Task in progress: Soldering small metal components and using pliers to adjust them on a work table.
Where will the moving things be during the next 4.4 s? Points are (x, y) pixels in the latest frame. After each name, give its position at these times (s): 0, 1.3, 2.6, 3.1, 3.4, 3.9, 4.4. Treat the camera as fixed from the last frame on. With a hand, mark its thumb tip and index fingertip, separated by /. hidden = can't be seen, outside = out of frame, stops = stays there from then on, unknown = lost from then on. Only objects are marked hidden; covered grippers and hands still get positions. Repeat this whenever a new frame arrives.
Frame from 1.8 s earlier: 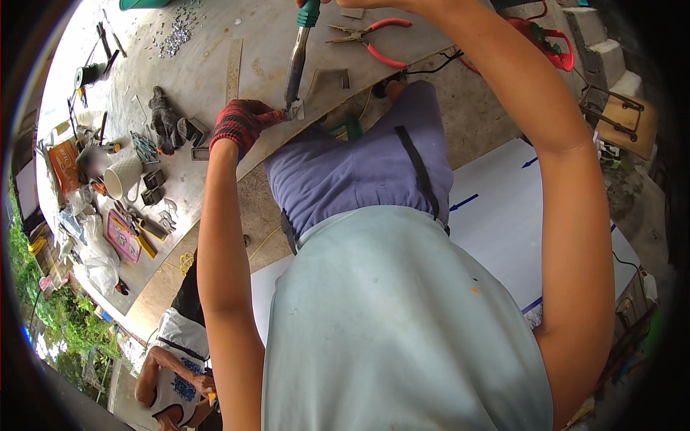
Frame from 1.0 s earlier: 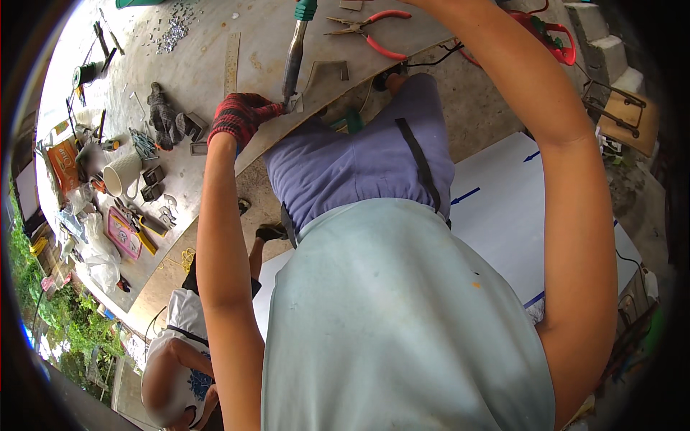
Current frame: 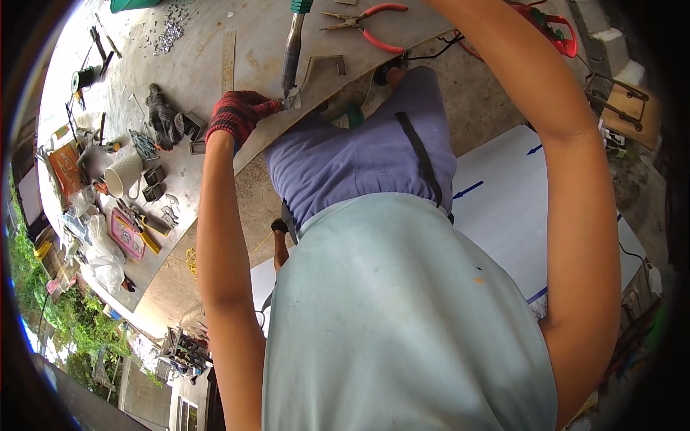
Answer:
green-handled soldering iron: (299, 15) (296, 20) outside outside outside hidden hidden
metal letter with bent sheet-metal strip: (304, 83) (303, 85) (307, 88) (307, 90) (313, 85) (303, 91) (289, 95)
left hand: (277, 106)/(266, 106) (275, 108)/(264, 107) (281, 109)/(267, 111) (282, 110)/(267, 111) (285, 107)/(268, 108) (286, 105)/(269, 107) (268, 93)/(263, 90)
right hand: outside outside outside outside outside (313, 76)/(298, 67) (303, 86)/(298, 86)

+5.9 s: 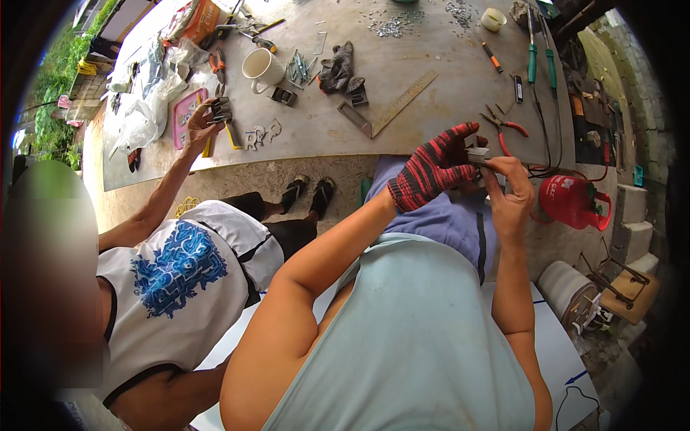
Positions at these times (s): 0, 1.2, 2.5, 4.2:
three-dimensional metal letter E: (284, 96) (284, 96) (282, 104) (290, 114)
left hand: (475, 174)/(476, 125) (388, 118)/(361, 92) (294, 111)/(271, 103) (304, 122)/(283, 96)

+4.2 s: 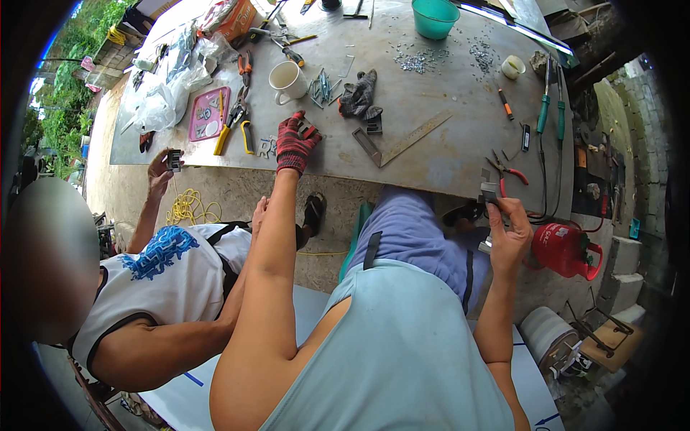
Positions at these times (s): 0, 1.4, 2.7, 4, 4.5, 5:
three-dimensional metal letter E: (305, 129) (309, 140) (321, 137) stops
left hand: (317, 139)/(302, 111) (322, 139)/(306, 126) (314, 133)/(319, 138) stops

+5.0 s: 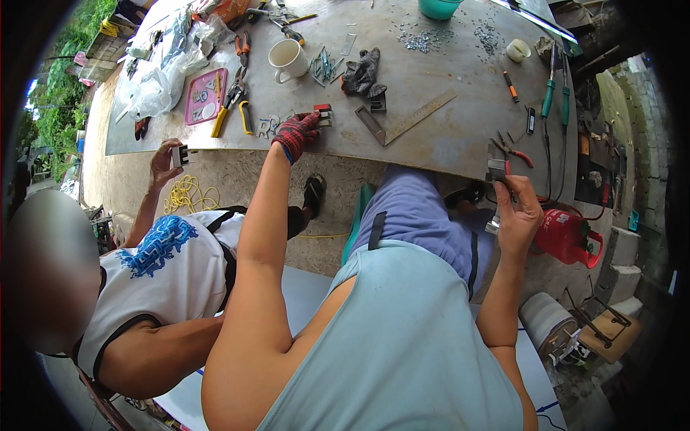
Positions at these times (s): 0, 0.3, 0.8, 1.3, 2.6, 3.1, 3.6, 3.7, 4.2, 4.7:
metal letter with bent sheet-metal strip: (496, 172) (495, 172) (498, 173) (502, 175) (516, 183) (498, 177) (495, 179) (495, 180) (488, 184) (471, 175)
three-dimensional metal letter E: (323, 114) (321, 115) (323, 115) (338, 116) stops
left hand: (316, 112)/(317, 115) (316, 112)/(316, 115) (314, 111)/(316, 113) (309, 120)/(303, 121) (455, 176)/(454, 142) (445, 155)/(443, 144) (448, 168)/(445, 157) (448, 169)/(446, 157) (441, 157)/(444, 150) (442, 156)/(450, 149)

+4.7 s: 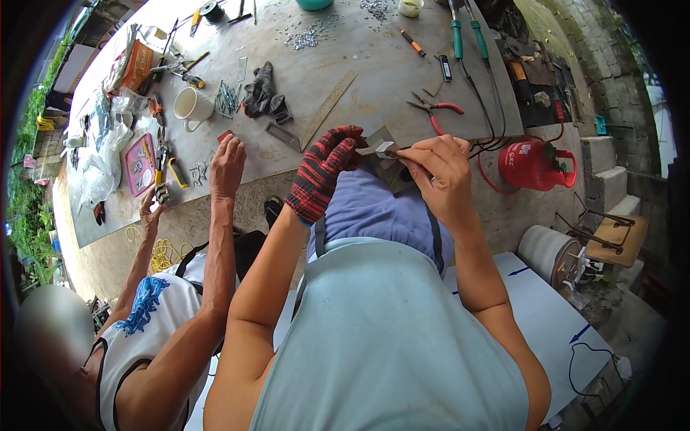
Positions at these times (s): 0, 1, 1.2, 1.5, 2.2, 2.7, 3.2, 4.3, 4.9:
metal letter with bent sheet-metal strip: (382, 148) (381, 155) (382, 156) (384, 158) (389, 171) (395, 184) (395, 181) (365, 154) (364, 147)
left hand: (347, 141)/(356, 130) (359, 143)/(367, 122) (358, 143)/(372, 129) (360, 146)/(379, 136) (372, 165)/(389, 153) (380, 178)/(394, 168) (379, 175)/(393, 164) (361, 164)/(366, 160) (356, 157)/(362, 154)
right hand: (407, 163)/(404, 154) (396, 166)/(399, 157) (396, 169)/(399, 160) (395, 172)/(398, 163) (404, 178)/(406, 171) (412, 184)/(415, 180) (411, 181)/(414, 179) (442, 126)/(448, 116) (442, 126)/(444, 104)

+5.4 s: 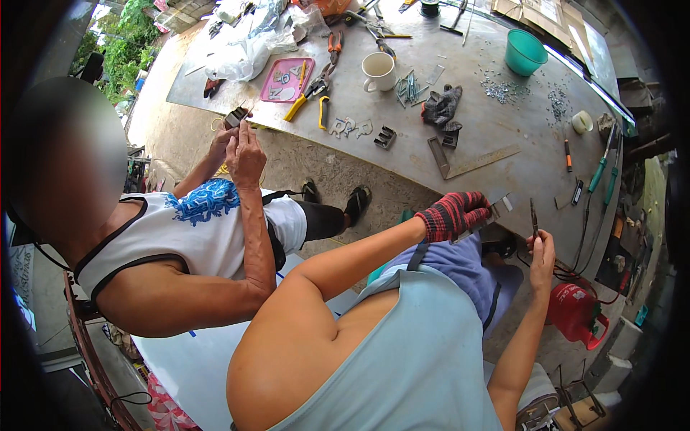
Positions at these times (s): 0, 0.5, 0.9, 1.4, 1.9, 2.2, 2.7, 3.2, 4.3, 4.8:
metal letter with bent sheet-metal strip: (495, 210) (495, 203) (483, 202) (489, 210) (487, 220) (489, 225) (487, 232) (485, 233) (478, 249) (482, 249)
red-handled needle-nose pliers: (535, 228) (516, 244) (508, 241) (515, 248) (515, 255) (513, 258) (512, 266) (510, 270) (511, 284) (513, 285)
left hand: (485, 214)/(488, 213) (486, 203)/(488, 201) (475, 202)/(476, 197) (476, 213)/(476, 207) (475, 225)/(476, 216) (486, 238)/(506, 209) (488, 244)/(504, 223) (485, 244)/(499, 225) (479, 251)/(496, 241) (476, 259)/(505, 240)
right hand: (540, 238)/(536, 232) (522, 256)/(510, 247) (511, 259)/(501, 250) (512, 267)/(506, 255) (511, 267)/(503, 260) (509, 271)/(500, 265) (507, 278)/(493, 275) (505, 281)/(489, 280) (508, 287)/(481, 297) (509, 287)/(483, 296)

